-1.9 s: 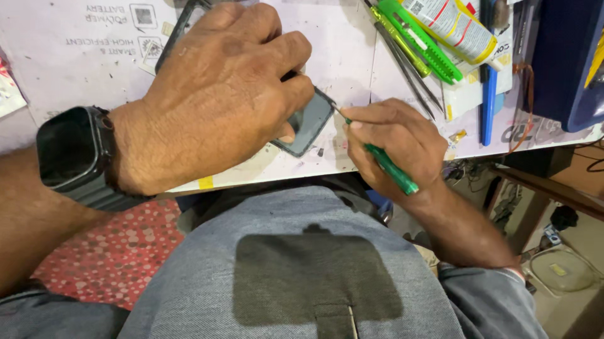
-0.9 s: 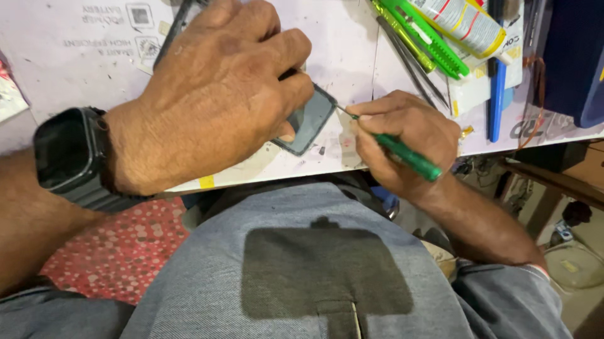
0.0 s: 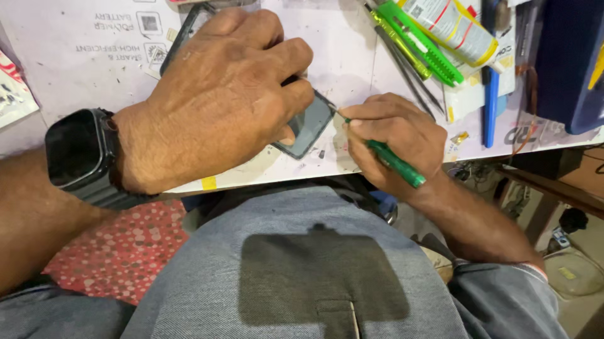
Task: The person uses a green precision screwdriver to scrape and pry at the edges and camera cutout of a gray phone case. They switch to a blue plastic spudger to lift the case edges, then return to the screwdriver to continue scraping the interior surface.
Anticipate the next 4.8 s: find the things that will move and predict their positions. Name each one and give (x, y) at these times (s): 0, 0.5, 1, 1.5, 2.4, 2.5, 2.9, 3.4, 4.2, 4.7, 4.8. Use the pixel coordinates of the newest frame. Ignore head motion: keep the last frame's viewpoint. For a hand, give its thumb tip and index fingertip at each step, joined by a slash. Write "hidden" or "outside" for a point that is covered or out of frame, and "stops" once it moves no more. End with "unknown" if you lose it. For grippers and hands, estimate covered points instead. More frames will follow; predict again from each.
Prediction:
green precision screwdriver: (385, 154) (379, 155) (385, 153) (384, 148) (345, 112) (336, 108) (342, 136) (351, 140) (362, 152) (343, 159) (355, 144)
left hand: (285, 140)/(299, 90) (284, 144)/(293, 96) (286, 139)/(297, 94) (288, 137)/(300, 87) (292, 139)/(290, 76) (291, 136)/(288, 76) (291, 135)/(283, 75) (291, 135)/(287, 68) (289, 140)/(301, 98) stops
right hand: (349, 129)/(362, 129) (345, 130)/(360, 130) (342, 124)/(353, 121) (343, 119)/(352, 115) (332, 108)/(330, 90) (340, 107)/(331, 94) (337, 132)/(359, 120) (344, 117)/(336, 105) (343, 132)/(342, 126) (334, 148)/(330, 132) (342, 145)/(337, 122)

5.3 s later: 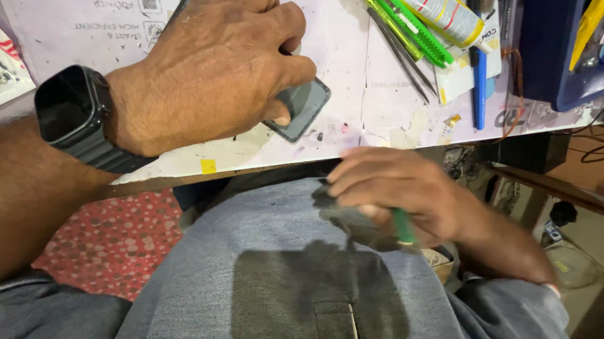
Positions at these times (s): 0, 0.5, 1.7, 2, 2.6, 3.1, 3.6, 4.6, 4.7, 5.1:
gray phone case: (302, 104) (297, 101) (315, 191) (302, 174) (284, 106) (288, 100) stops
green precision screwdriver: (401, 224) (367, 228) (384, 227) (377, 202) (368, 138) (378, 127) (361, 152) (377, 123) (368, 118) (374, 126)
left hand: (283, 122)/(298, 78) (284, 121)/(298, 76) (321, 220)/(332, 197) (311, 201)/(321, 179) (279, 127)/(288, 87) (279, 125)/(285, 86) (279, 125)/(290, 86) (274, 121)/(276, 58) (279, 123)/(283, 51) (277, 122)/(273, 50)
right hand: (380, 197)/(348, 179) (356, 238)/(328, 223) (359, 220)/(363, 211) (348, 197)/(353, 190) (326, 122)/(337, 119) (331, 115)/(334, 120) (329, 120)/(329, 129) (327, 102)/(338, 96) (328, 106)/(338, 100) (330, 107)/(340, 99)

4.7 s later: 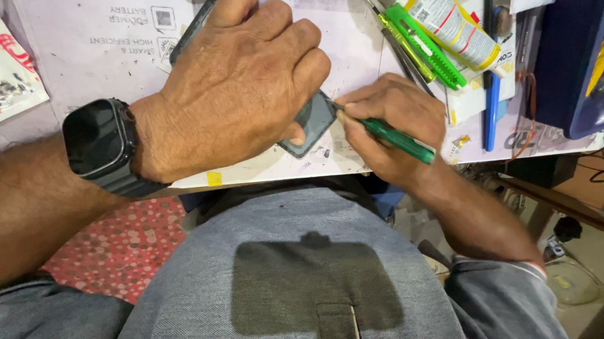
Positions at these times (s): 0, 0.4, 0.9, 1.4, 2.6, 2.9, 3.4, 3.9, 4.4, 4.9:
gray phone case: (311, 119) (310, 115) (311, 117) (311, 116) (308, 118) (281, 59) (282, 65) (278, 59) (278, 57) (274, 57)
green precision screwdriver: (389, 134) (395, 143) (397, 149) (396, 153) (366, 112) (371, 113) (374, 123) (384, 127) (373, 98) (375, 102)
left hand: (299, 136)/(308, 67) (296, 136)/(298, 66) (298, 136)/(297, 66) (301, 131)/(296, 65) (299, 129)/(297, 73) (289, 119)/(285, 82) (301, 126)/(293, 85) (304, 123)/(294, 80) (303, 125)/(293, 79) (301, 126)/(292, 85)
right hand: (348, 120)/(359, 115) (350, 121)/(361, 115) (350, 121)/(361, 116) (352, 132)/(362, 127) (327, 102)/(337, 94) (338, 103)/(347, 98) (335, 99)/(344, 94) (341, 94)/(346, 87) (333, 86)/(340, 79) (317, 70)/(323, 60)

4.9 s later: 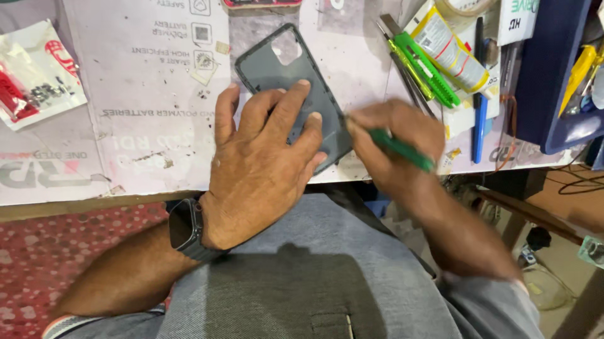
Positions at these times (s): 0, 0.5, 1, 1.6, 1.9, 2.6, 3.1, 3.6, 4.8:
gray phone case: (297, 97) (298, 98) (306, 108) (322, 115) (320, 113) (315, 112) (315, 115) (314, 113) (319, 109)
green precision screwdriver: (394, 145) (381, 129) (393, 164) (373, 188) (389, 168) (390, 162) (389, 163) (394, 165) (403, 160)
left hand: (319, 160)/(314, 124) (317, 162)/(314, 124) (289, 158)/(307, 148) (299, 156)/(306, 131) (299, 162)/(305, 135) (301, 162)/(302, 137) (292, 149)/(311, 143) (290, 148)/(308, 141) (282, 153)/(311, 142)
right hand: (339, 113)/(347, 105) (341, 113)/(348, 105) (355, 157)/(358, 147) (328, 165)/(342, 164) (329, 144)/(338, 137) (341, 159)/(348, 153) (338, 153)/(344, 151) (347, 155)/(351, 149) (358, 143)/(364, 135)

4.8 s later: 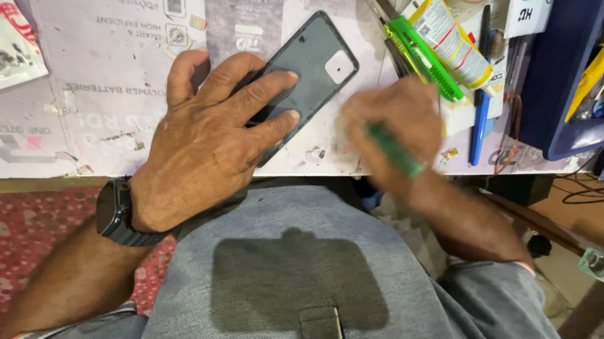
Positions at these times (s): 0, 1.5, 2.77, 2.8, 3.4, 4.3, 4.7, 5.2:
gray phone case: (298, 89) (292, 75) (289, 71) (289, 71) (289, 73) (257, 76) (252, 75) (249, 76)
green precision screwdriver: (389, 146) (378, 133) (373, 148) (371, 150) (369, 158) (378, 147) (382, 110) (382, 97)
left hand: (260, 135)/(289, 124) (300, 114)/(319, 85) (283, 100)/(306, 83) (283, 100)/(306, 82) (288, 101)/(309, 86) (308, 113)/(306, 72) (310, 115)/(309, 58) (306, 116)/(309, 56)
right hand: (341, 126)/(346, 117) (348, 109)/(360, 106) (333, 122)/(344, 119) (333, 121)/(344, 118) (335, 119)/(347, 120) (342, 115)/(355, 112) (340, 93)/(350, 87) (340, 75)/(351, 69)

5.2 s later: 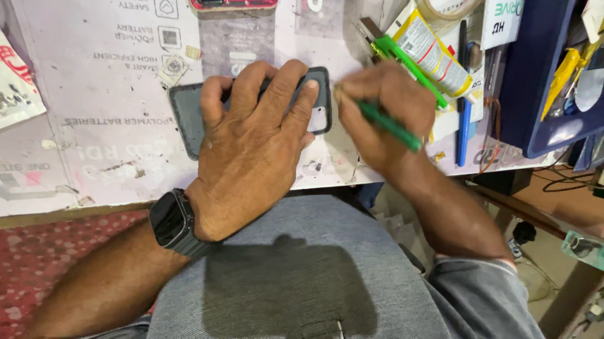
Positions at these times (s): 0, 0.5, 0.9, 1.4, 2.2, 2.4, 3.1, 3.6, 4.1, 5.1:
gray phone case: (255, 105) (259, 109) (253, 108) (292, 103) (304, 115) stops
green precision screwdriver: (382, 120) (387, 129) (394, 125) (384, 168) (391, 176) (386, 180) (385, 185) (379, 183) (376, 178) (392, 176)
left hand: (310, 140)/(311, 85) (310, 140)/(312, 86) (311, 137)/(313, 87) (295, 121)/(307, 110) (305, 142)/(321, 116) (301, 145)/(321, 116) (304, 146)/(325, 117) (308, 148)/(328, 118) (310, 148)/(328, 120) (304, 147)/(326, 121)
right hand: (341, 100)/(351, 95) (341, 96)/(350, 94) (342, 120)/(350, 120) (339, 154)/(349, 148) (339, 159)/(360, 160) (339, 166)/(361, 166) (337, 165)/(353, 168) (333, 166)/(346, 166) stops

